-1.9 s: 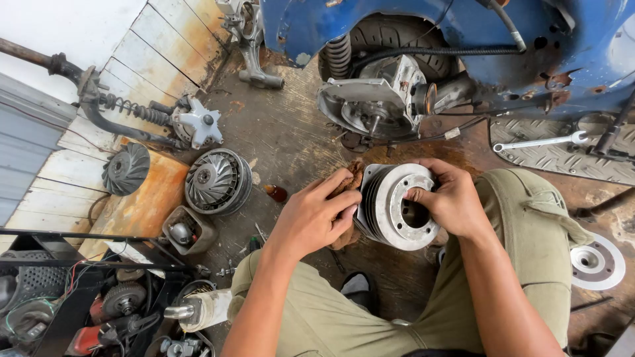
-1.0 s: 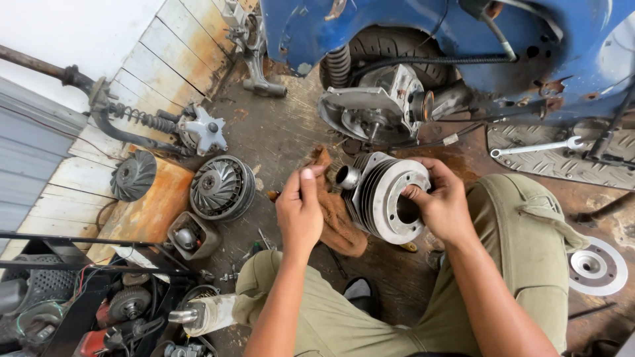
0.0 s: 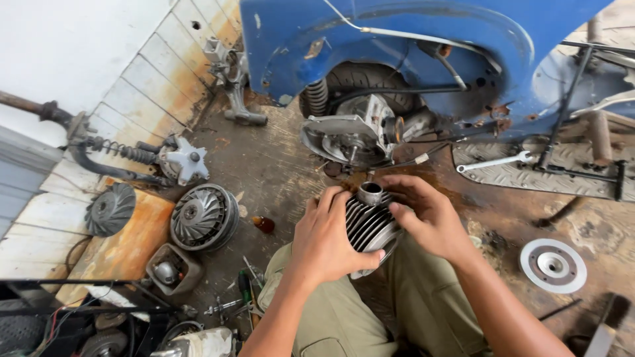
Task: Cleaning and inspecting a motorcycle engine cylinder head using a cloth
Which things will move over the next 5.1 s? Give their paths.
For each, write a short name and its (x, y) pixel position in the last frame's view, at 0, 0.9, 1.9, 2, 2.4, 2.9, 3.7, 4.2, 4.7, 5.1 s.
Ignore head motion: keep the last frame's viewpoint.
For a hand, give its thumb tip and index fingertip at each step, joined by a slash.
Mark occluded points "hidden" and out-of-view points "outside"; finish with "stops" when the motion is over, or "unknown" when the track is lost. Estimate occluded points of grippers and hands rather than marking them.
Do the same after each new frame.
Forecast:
finned metal engine cylinder: (369, 224) (361, 245) (353, 243) stops
brown cloth rag: (347, 187) (327, 188) (336, 187) stops
left hand: (378, 258)/(348, 198) (370, 280)/(343, 203) (339, 248)/(346, 204) stops
right hand: (392, 207)/(384, 182) (388, 232)/(381, 213) (378, 221)/(370, 218) (376, 222)/(370, 220) stops

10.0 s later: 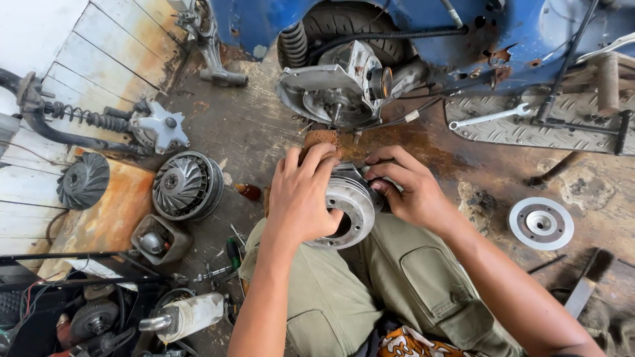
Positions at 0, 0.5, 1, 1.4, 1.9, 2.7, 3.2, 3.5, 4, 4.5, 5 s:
finned metal engine cylinder: (347, 205) (346, 206) (346, 207) (348, 205) (348, 206) (342, 208) (338, 217) (341, 213) (346, 213) stops
brown cloth rag: (320, 138) (320, 137) (320, 138) (320, 138) (322, 139) (330, 157) (342, 160) (346, 157) (346, 158) (347, 157) (326, 151)
left hand: (330, 209)/(335, 163) (330, 210)/(334, 164) (327, 210)/(334, 164) (327, 208)/(334, 164) (328, 209)/(335, 165) (323, 208)/(331, 167) (319, 213)/(338, 176) (319, 211)/(339, 176) (319, 211)/(341, 175) (319, 211)/(340, 176) (318, 214)/(340, 164)
right hand: (368, 181)/(367, 177) (369, 182)/(371, 184) (376, 183)/(373, 184) (376, 182)/(374, 184) (377, 183)/(373, 182) (376, 184)/(374, 185) (380, 184)/(373, 162) (380, 188)/(374, 171) (380, 186)/(381, 182) (385, 186)/(381, 179) (386, 190)/(381, 182)

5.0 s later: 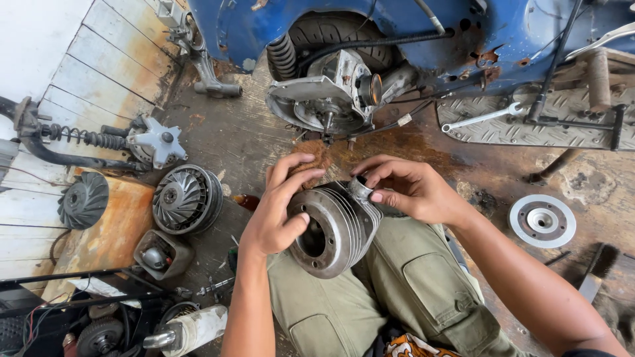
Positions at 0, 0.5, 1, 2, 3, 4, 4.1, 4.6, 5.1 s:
finned metal engine cylinder: (332, 226) (331, 229) (331, 229) (314, 216) (319, 206) (320, 194) (323, 193) (333, 202) (334, 205)
brown cloth rag: (312, 162) (288, 132) (318, 139) (412, 82) (372, 198) (398, 171) (392, 169) (388, 159) (376, 181)
left hand: (307, 224)/(326, 173) (283, 149)/(282, 129) (319, 168)/(309, 140) (341, 245)/(288, 182) (347, 231)/(320, 189) (341, 222)/(304, 183) (344, 224)/(309, 183) (347, 236)/(321, 188) (347, 238)/(323, 188)
right hand: (373, 198)/(367, 190) (389, 139)/(368, 152) (329, 121)/(328, 135) (476, 42)/(463, 29) (349, 181)/(358, 181) (398, 151)/(436, 106) (381, 151)/(418, 107) (406, 133)/(406, 112) (373, 170)/(356, 142)

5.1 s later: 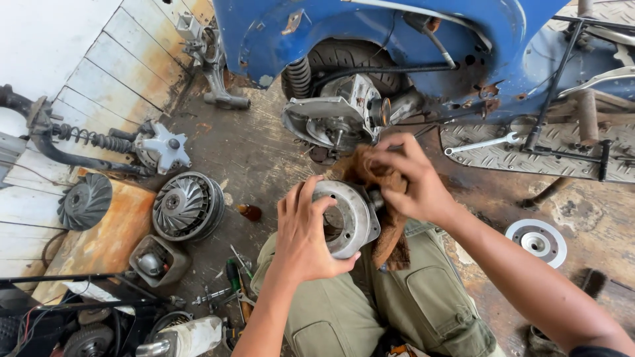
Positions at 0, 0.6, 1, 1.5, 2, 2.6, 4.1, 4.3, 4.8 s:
brown cloth rag: (385, 198) (386, 244) (389, 232) (387, 224) (390, 223) (386, 230) (406, 226) (414, 210) (377, 223)
left hand: (353, 252)/(334, 202) (354, 254)/(333, 205) (352, 256)/(335, 209) (354, 254)/(338, 215) (354, 254)/(339, 219) (356, 251)/(339, 224) (359, 251)/(337, 222) (360, 241)/(330, 214) (362, 227)/(326, 205)
right hand: (382, 187)/(368, 160) (373, 213)/(361, 198) (393, 212)/(375, 207) (364, 193)/(363, 182) (378, 209)/(375, 189) (366, 203)/(378, 200) (399, 211)/(405, 211) (425, 178)/(425, 171) (362, 188)/(358, 181)

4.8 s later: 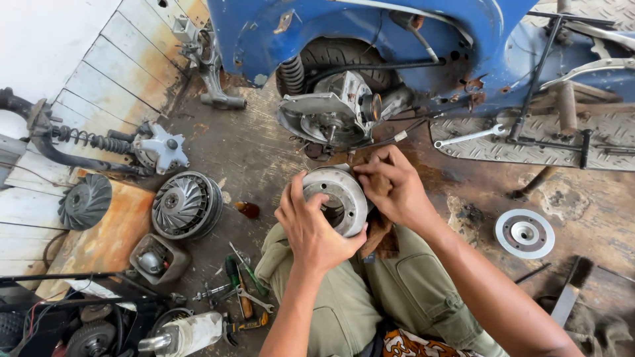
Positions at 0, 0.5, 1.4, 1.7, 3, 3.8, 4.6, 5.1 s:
brown cloth rag: (377, 213) (378, 231) (403, 207) (389, 220) (389, 215) (415, 199) (383, 204) (391, 215)
left hand: (362, 218)/(326, 197) (364, 221)/(328, 198) (363, 221)/(325, 195) (363, 221)/(324, 196) (365, 218)/(325, 196) (359, 219)/(312, 194) (363, 225)/(323, 199) (362, 223)/(310, 195)
right hand: (361, 180)/(358, 172) (366, 199)/(353, 178) (435, 179)/(426, 174) (377, 204)/(387, 194) (376, 196)/(379, 183) (443, 168)/(444, 164) (366, 201)/(364, 188) (398, 234)/(398, 205)

